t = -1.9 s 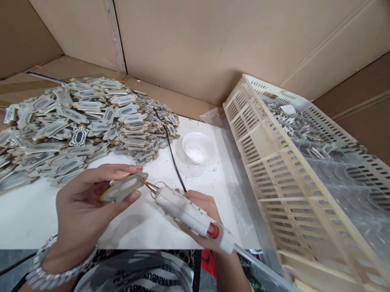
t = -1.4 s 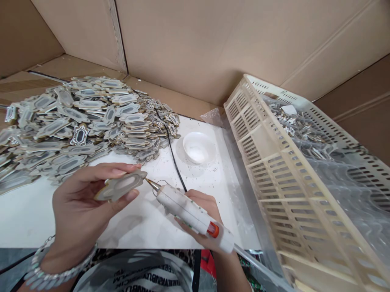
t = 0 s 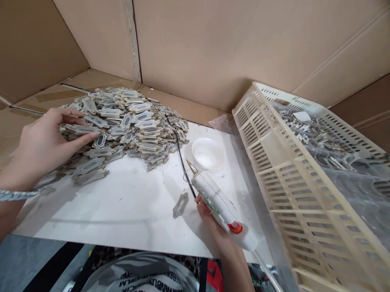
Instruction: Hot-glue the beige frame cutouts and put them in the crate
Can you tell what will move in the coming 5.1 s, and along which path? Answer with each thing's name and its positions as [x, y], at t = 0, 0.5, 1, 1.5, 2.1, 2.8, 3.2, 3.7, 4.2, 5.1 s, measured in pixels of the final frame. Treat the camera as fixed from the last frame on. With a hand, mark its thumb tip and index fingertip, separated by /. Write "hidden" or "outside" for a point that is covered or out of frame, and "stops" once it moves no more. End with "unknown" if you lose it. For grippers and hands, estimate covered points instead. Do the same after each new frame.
white hot glue gun: [219, 206] [221, 204] [225, 201] [224, 202] [205, 210] [204, 210] [218, 201] [230, 204] [229, 212] [201, 225]
beige frame cutout: [180, 204] [180, 204] [180, 204] [175, 193] [163, 171] [159, 171] [180, 196] [197, 218] [193, 240] [148, 193]
left hand: [105, 128]/[82, 120] [116, 145]/[109, 133] [181, 212]/[193, 210] unknown
right hand: [196, 201]/[200, 212] [199, 200]/[202, 209] [202, 199]/[200, 202] [201, 200]/[204, 208] [192, 207]/[199, 221] [191, 206]/[200, 220] [191, 207]/[193, 205] [206, 222]/[186, 207] [195, 227]/[189, 205] [186, 226]/[187, 231]

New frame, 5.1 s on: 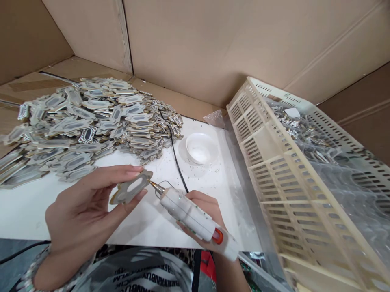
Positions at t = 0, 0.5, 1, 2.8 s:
white hot glue gun: [194, 219] [192, 218] [192, 218] [228, 196]
beige frame cutout: [132, 187] [132, 189] [132, 189] [77, 144]
left hand: [142, 190]/[138, 174] [142, 190]/[138, 178] [141, 190]/[137, 178] [82, 144]/[78, 136]
right hand: [179, 221]/[180, 226] [176, 219]/[177, 223] [179, 219]/[183, 226] [224, 198]/[222, 194]

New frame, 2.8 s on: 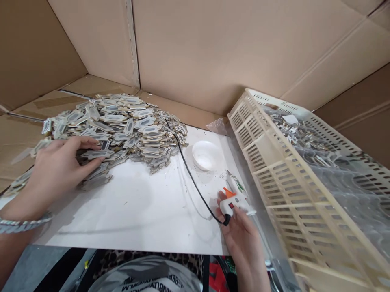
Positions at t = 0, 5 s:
right hand: [233, 203]/[230, 199] [350, 135]/[352, 136]

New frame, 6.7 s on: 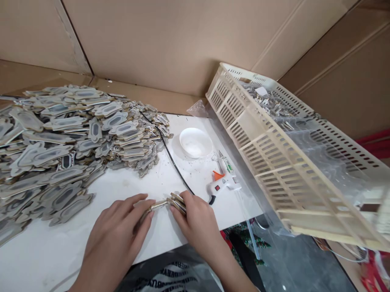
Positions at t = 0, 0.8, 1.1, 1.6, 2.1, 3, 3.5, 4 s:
bunch of beige frame cutouts: [166, 204] [168, 208] [170, 208] [169, 207] [186, 205] [173, 210] [167, 211] [167, 215]
translucent plastic strip: hidden hidden hidden hidden hidden hidden [121, 238] [51, 268]
left hand: [149, 214]/[153, 203] [165, 226]/[167, 216] [165, 227]/[165, 216] [165, 226]/[164, 213] [185, 222]/[188, 206] [134, 247]/[150, 230] [110, 252]/[122, 232] [59, 268]/[58, 241]
right hand: [174, 206]/[177, 204] [184, 202]/[181, 202] [189, 206]/[182, 198] [184, 208]/[180, 194] [202, 202]/[195, 192] [187, 221]/[179, 208] [177, 222]/[167, 213] [130, 235]/[122, 224]

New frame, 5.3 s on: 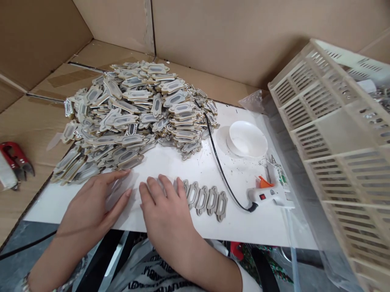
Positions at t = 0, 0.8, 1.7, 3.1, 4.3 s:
bunch of beige frame cutouts: [203, 200] [203, 200] [203, 200] [193, 195] [190, 193]
beige frame cutout: hidden [136, 169] [148, 165] [158, 153] [158, 153]
translucent plastic strip: [121, 190] [130, 200] [122, 206] hidden [130, 201]
left hand: [129, 192]/[125, 173] [139, 201]/[137, 183] [130, 218]/[130, 203] [166, 192]/[169, 183] [123, 198]/[127, 189]
right hand: [144, 200]/[139, 184] [149, 196]/[145, 179] [157, 166]/[157, 171] [195, 200]/[184, 193] [185, 208]/[180, 190]

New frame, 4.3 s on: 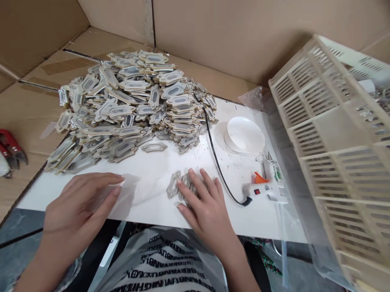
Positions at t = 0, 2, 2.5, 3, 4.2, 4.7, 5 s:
bunch of beige frame cutouts: [186, 187] [191, 183] [191, 183] [191, 183] [192, 181] [187, 183] [187, 184]
translucent plastic strip: [125, 191] hidden hidden hidden hidden hidden [138, 197]
right hand: [180, 201]/[176, 183] [214, 195]/[209, 194] [214, 189]/[209, 189] [210, 192]/[207, 192] [214, 195]/[206, 188] [207, 198]/[201, 188] [171, 212]/[167, 203]

